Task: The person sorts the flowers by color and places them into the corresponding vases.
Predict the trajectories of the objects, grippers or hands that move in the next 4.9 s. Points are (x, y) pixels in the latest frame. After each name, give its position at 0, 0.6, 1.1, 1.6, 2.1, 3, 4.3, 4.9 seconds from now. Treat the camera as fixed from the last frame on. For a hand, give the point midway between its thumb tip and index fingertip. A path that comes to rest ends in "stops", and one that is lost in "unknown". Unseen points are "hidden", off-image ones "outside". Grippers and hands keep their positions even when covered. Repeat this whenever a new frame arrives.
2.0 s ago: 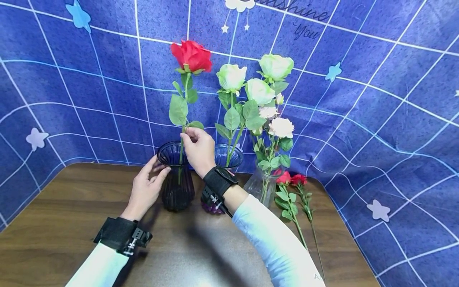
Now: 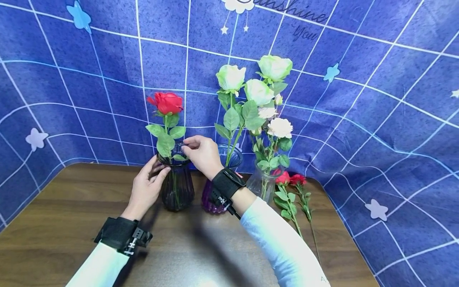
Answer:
red carnation: (310, 218) (310, 218) (310, 218) (310, 218) (310, 218) (311, 221) (311, 218) (327, 212)
right hand: (178, 145) (210, 145) (261, 155) (302, 188) (317, 210) (310, 228) (307, 223) (323, 218)

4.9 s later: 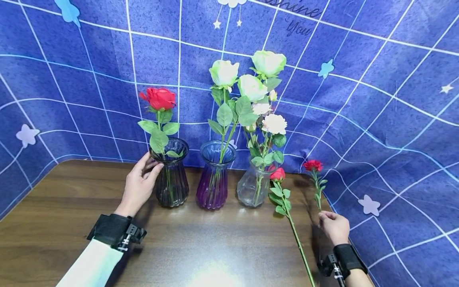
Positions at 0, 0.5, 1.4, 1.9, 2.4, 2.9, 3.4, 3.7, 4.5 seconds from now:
red carnation: (320, 207) (326, 188) (277, 134) (241, 97) (213, 70) (188, 71) (177, 92) (178, 105) (174, 123)
right hand: (316, 214) (317, 193) (270, 141) (234, 106) (206, 78) (183, 76) (172, 96) (172, 109) (168, 132)

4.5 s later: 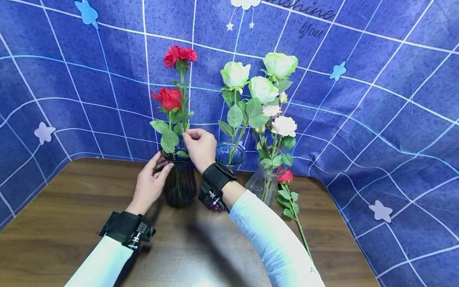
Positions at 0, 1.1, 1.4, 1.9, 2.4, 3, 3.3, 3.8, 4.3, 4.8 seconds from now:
red carnation: (184, 124) (181, 134) stops
right hand: (179, 132) (176, 141) (183, 142) (204, 147) (256, 160) (297, 191) (299, 207) (295, 216) (292, 217) (297, 213)

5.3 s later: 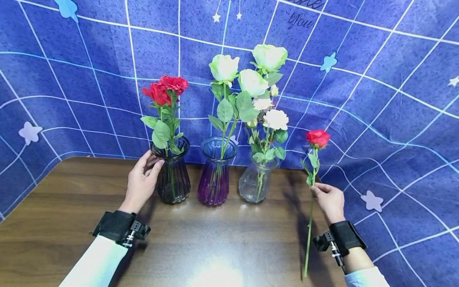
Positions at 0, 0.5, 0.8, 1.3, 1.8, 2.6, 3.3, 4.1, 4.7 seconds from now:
red rose: (313, 190) (306, 171) (295, 154) (255, 115) (214, 72) (181, 64) (173, 90) (169, 117) (168, 132)
right hand: (307, 185) (301, 164) (290, 148) (254, 108) (215, 67) (178, 58) (171, 86) (166, 114) (165, 130)

